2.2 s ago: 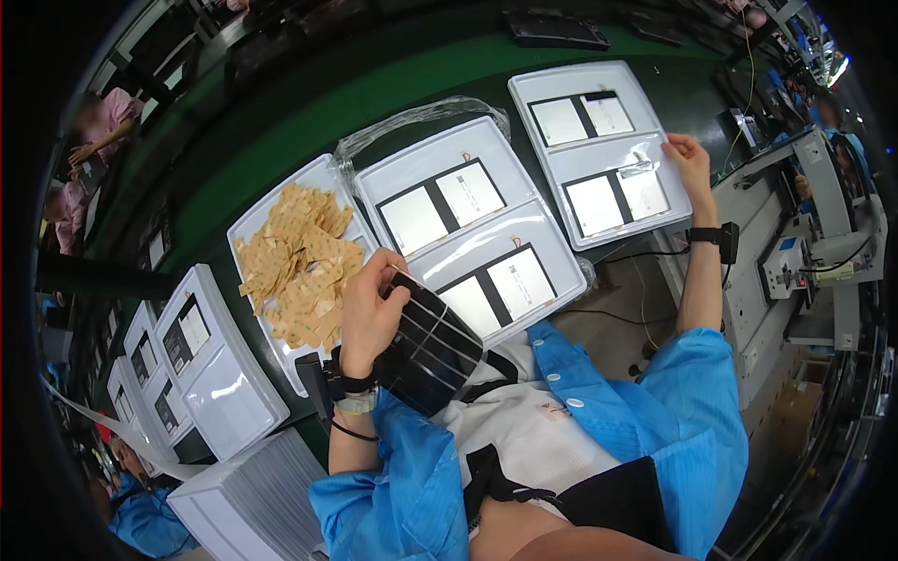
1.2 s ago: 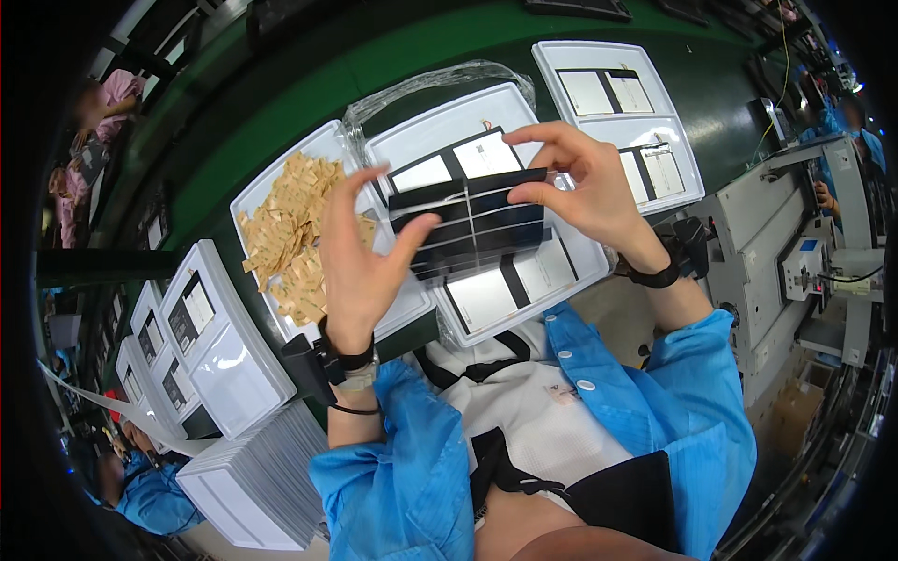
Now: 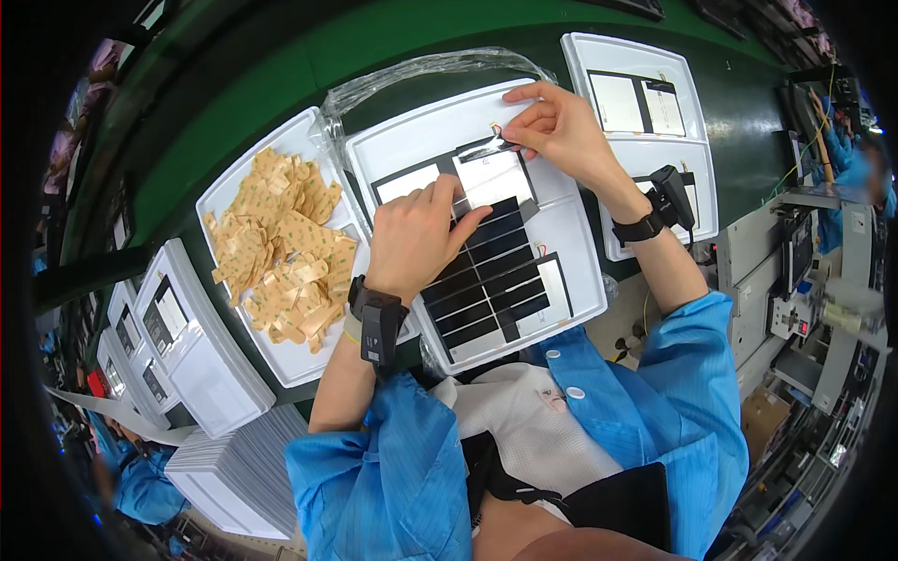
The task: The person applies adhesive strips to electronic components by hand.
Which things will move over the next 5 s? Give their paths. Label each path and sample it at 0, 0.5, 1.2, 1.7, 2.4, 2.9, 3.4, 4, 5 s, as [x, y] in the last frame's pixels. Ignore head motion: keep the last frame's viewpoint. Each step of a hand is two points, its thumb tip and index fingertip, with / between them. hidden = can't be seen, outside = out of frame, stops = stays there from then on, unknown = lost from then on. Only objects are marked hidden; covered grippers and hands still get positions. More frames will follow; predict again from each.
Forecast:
clear sheet of black adhesive strips: [480, 273] [482, 271] [466, 256] [465, 298] [444, 382] [451, 381] [449, 382] [415, 391] [440, 379]
white tray with two batteries: [474, 224] [474, 224] [474, 224] [474, 224] [474, 224] [474, 224] [474, 224] [481, 223] [562, 175]
black adhesive strip: [480, 149] [477, 150] [484, 149] [484, 149] [484, 149] [484, 149] [484, 149] [484, 149] [560, 73]
black adhesive strip: hidden hidden hidden [465, 168] [527, 260] [526, 261] [527, 264] [531, 266] [613, 213]
left hand: [484, 212]/[453, 196] [481, 210]/[460, 157] [427, 223]/[406, 177] [407, 249]/[402, 235] [491, 311]/[482, 304] [487, 307]/[510, 272] [486, 307]/[497, 272] [424, 298]/[403, 313] [410, 258]/[404, 260]
right hand: [507, 134]/[506, 108] [500, 143]/[507, 109] [502, 194]/[493, 150] [536, 200]/[534, 148] [554, 253]/[549, 207] [545, 253]/[549, 203] [563, 287]/[552, 257] [598, 229]/[608, 228] [674, 179]/[683, 145]

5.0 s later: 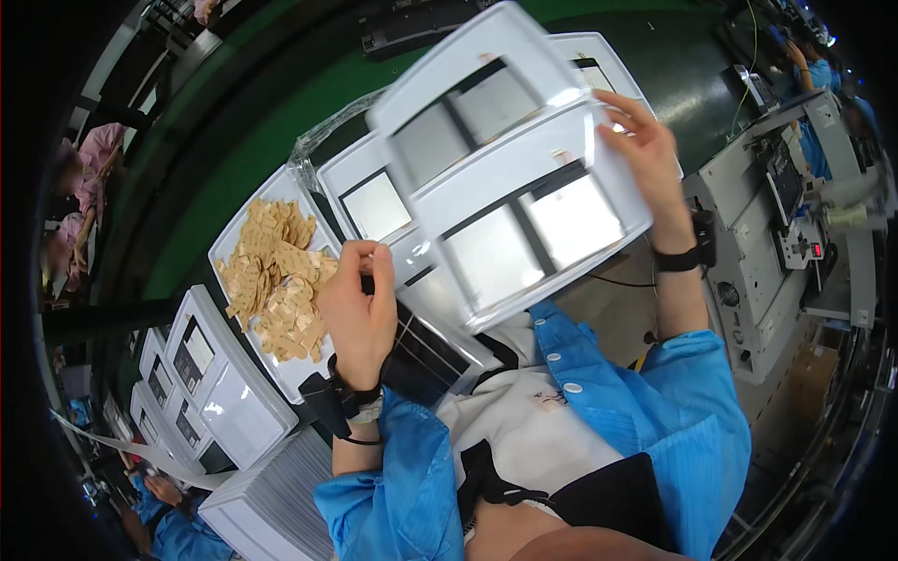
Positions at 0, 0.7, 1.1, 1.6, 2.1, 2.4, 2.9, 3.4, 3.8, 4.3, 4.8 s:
clear sheet of black adhesive strips: [425, 358] [431, 248] [427, 250] [438, 232] [442, 252] [439, 240] [438, 241] [437, 243] [408, 234] [430, 261] [430, 396]
white tray with two batteries: [508, 165] [584, 119] stops
black adhesive strip: [474, 80] [581, 62] [576, 62] [576, 62] [576, 62] [576, 62] [576, 62] [576, 62] [576, 62] [576, 62] hidden
black adhesive strip: [556, 180] [628, 137] [624, 136] [624, 136] [624, 136] [624, 136] [624, 136] [624, 136] [624, 136] [624, 136] hidden
black adhesive strip: hidden hidden hidden [443, 206] [428, 139] [420, 154] stops
left hand: [379, 250]/[378, 257] [383, 231]/[376, 219] [363, 237]/[362, 246] [442, 236]/[422, 208] [455, 231]/[422, 213] [433, 201]/[402, 183] [433, 202]/[406, 169] [425, 197]/[395, 174] [385, 232]/[352, 201] [400, 257]/[366, 228] [393, 321]/[395, 302]
right hand: [600, 130]/[599, 99] [644, 104]/[645, 90] [470, 201]/[453, 155] [465, 224]/[435, 170] [458, 137]/[454, 113] [435, 141]/[432, 131] [432, 146]/[431, 130] [432, 149]/[431, 113] [446, 190]/[432, 152] [423, 215]/[403, 158] [495, 232]/[476, 194]

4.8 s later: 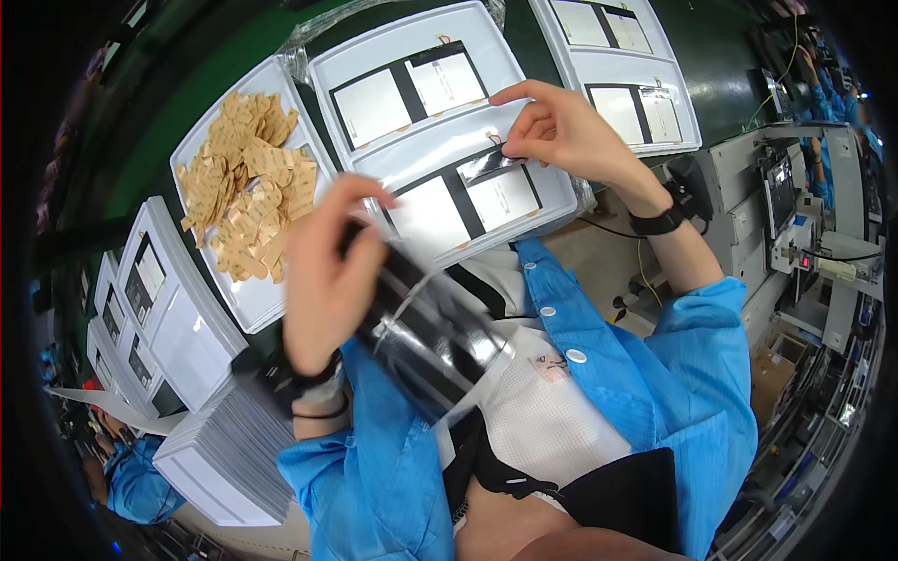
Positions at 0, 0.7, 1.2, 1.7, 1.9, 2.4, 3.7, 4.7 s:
clear sheet of black adhesive strips: [421, 330] [454, 310] [457, 303] [450, 308] [447, 292] [533, 220] [371, 105] [199, 124]
white tray with two batteries: [438, 136] [438, 136] [438, 136] [458, 125] [442, 107] [446, 90] [609, 136] [610, 51]
clear plastic wrap: [344, 14] [344, 14] [344, 14] [344, 14] [344, 14] [331, 8] [414, 77] [228, 20]
black adhesive strip: [435, 53] [435, 53] [435, 53] [447, 37] [421, 26] outside [650, 64] outside
black adhesive strip: [487, 167] [486, 159] [487, 157] [503, 131] [487, 105] [486, 75] [666, 185] [651, 71]
left hand: [385, 231]/[389, 209] [461, 217]/[467, 168] [478, 217]/[468, 191] [526, 240]/[502, 238] [520, 220]/[499, 214] [541, 146]/[523, 134] [462, 26]/outside unknown
right hand: [511, 149]/[495, 106] [501, 147]/[498, 111] [528, 136]/[541, 103] [559, 132]/[561, 134] [546, 91]/[536, 87] [576, 68]/[557, 63] [703, 199]/[692, 159] [693, 99]/[687, 74]

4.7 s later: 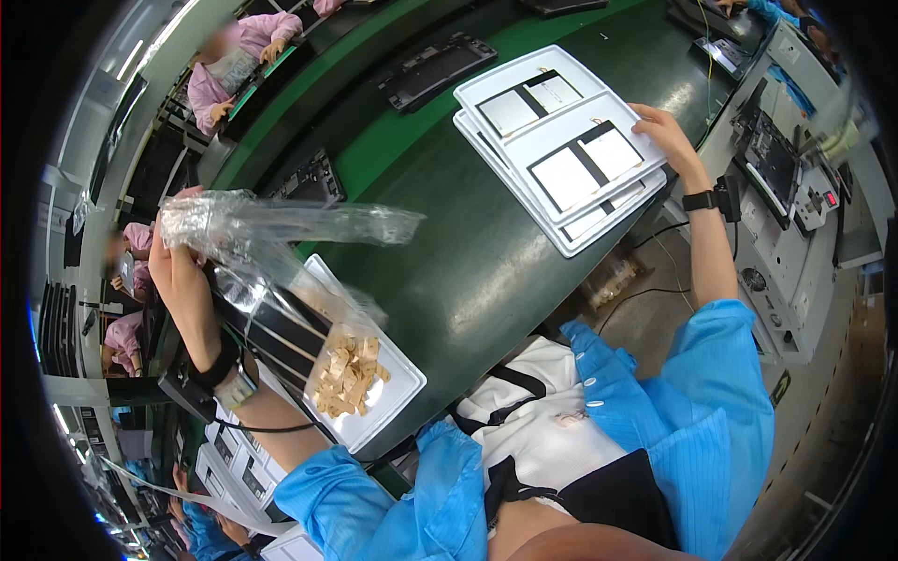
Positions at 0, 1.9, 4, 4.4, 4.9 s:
clear sheet of black adhesive strips: [278, 323] [427, 246] stops
white tray with two batteries: [558, 133] [533, 150] stops
black and silver flat battery: [258, 420] [258, 420] [256, 419] [242, 397] [226, 383]
left hand: [179, 219]/[192, 194] [358, 255]/[354, 245] [266, 419]/[248, 399] [255, 404]/[227, 397] [235, 367]/[214, 357]
right hand: [639, 133]/[625, 111] [636, 232]/[632, 228] [386, 426]/[413, 417] [255, 368]/[270, 371] [233, 331]/[230, 324]

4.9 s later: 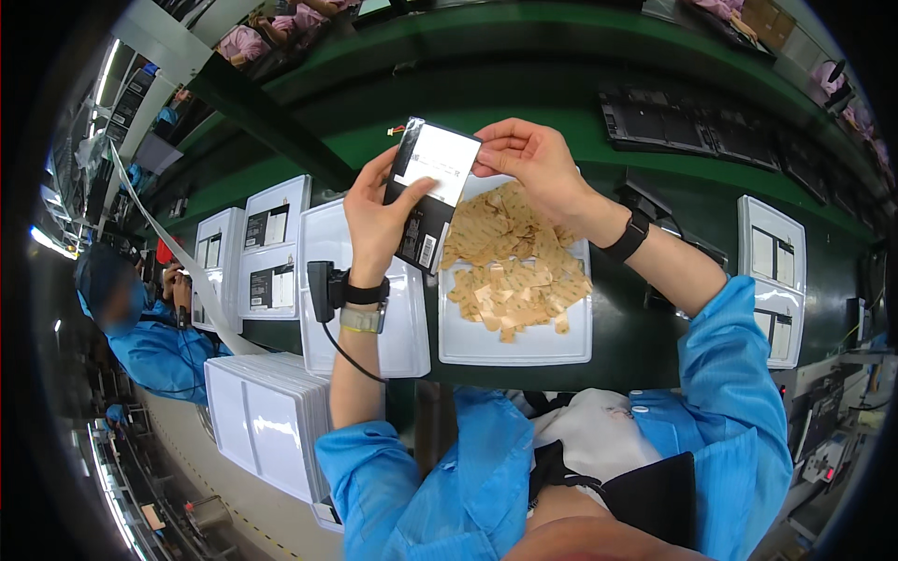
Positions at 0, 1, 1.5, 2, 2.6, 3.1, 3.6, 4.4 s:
black and silver flat battery: [428, 194] [544, 175] [507, 178] [471, 191] [445, 161] [646, 91] [632, 107] [604, 118]
left hand: [432, 182]/[403, 147] [518, 177]/[460, 142] [493, 173]/[449, 154] [441, 172]/[423, 151] [446, 165]/[409, 126] [609, 122]/[580, 74] [607, 120]/[602, 106] [571, 145]/[559, 90]
right hand: [481, 152]/[476, 141] [535, 175]/[526, 164] [518, 208]/[510, 192] [512, 238]/[502, 225] [532, 226]/[527, 209] [675, 97]/[680, 72] [651, 110]/[653, 88] [625, 148]/[619, 96]

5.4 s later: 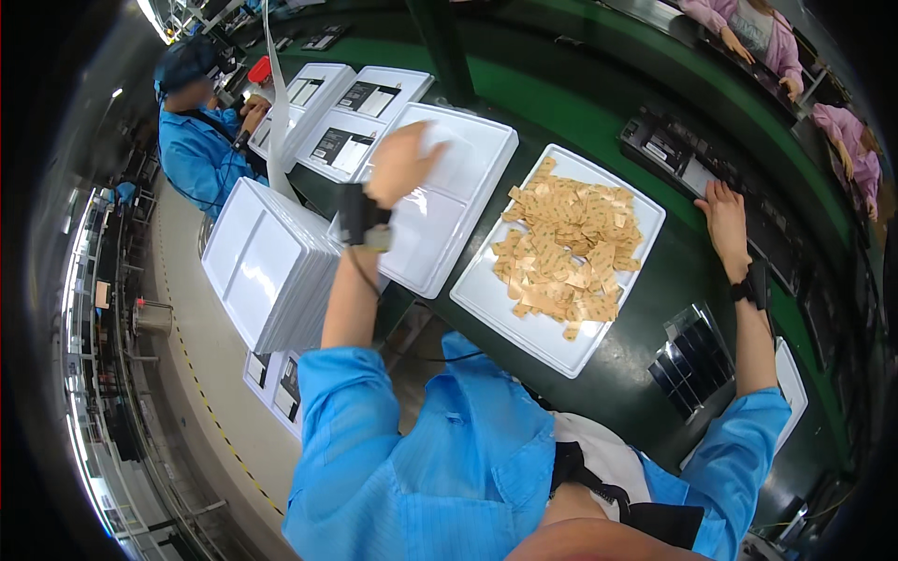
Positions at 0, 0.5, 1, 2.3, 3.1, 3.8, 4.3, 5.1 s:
white two-compartment plastic tray: [432, 196] [405, 168] [247, 263] [280, 261] stops
black and silver flat battery: hidden hidden [388, 235] [557, 227] [576, 213] [573, 183] [535, 175] [686, 189]
left hand: [452, 149]/[438, 131] [323, 161]/[309, 169] [231, 296]/[228, 309] [543, 184]/[535, 156] [576, 181]/[558, 156] [576, 180]/[567, 156] [525, 155]/[530, 136] [659, 211]/[687, 147]
right hand: [702, 199]/[714, 186] [659, 175]/[667, 144] [661, 192]/[660, 151] [622, 228]/[623, 206] [611, 227]/[617, 213] [600, 240]/[602, 229] [573, 262]/[573, 250] [705, 193]/[719, 166]

